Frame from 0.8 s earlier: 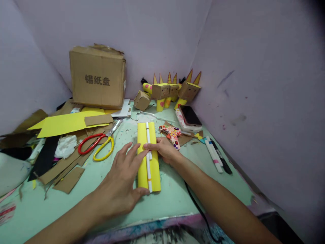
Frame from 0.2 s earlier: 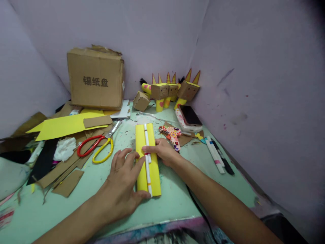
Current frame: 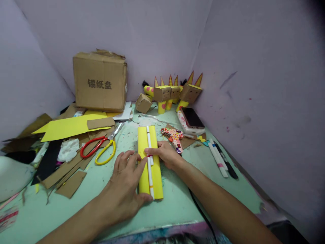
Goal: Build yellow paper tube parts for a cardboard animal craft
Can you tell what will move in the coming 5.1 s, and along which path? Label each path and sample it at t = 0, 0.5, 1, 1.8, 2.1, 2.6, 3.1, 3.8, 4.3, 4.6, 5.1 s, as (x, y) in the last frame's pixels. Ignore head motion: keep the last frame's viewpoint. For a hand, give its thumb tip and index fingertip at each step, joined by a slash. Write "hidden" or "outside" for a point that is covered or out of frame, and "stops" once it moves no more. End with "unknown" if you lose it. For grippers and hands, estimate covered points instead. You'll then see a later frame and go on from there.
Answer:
left hand: (146, 191)/(148, 161) (147, 191)/(150, 160) (148, 191)/(151, 160) (147, 192)/(151, 160) (141, 168)/(143, 152) (145, 155)/(145, 135) (145, 153)/(148, 134) (148, 160)/(142, 130) (148, 160)/(143, 129) (148, 160)/(143, 129) (148, 156)/(141, 126)

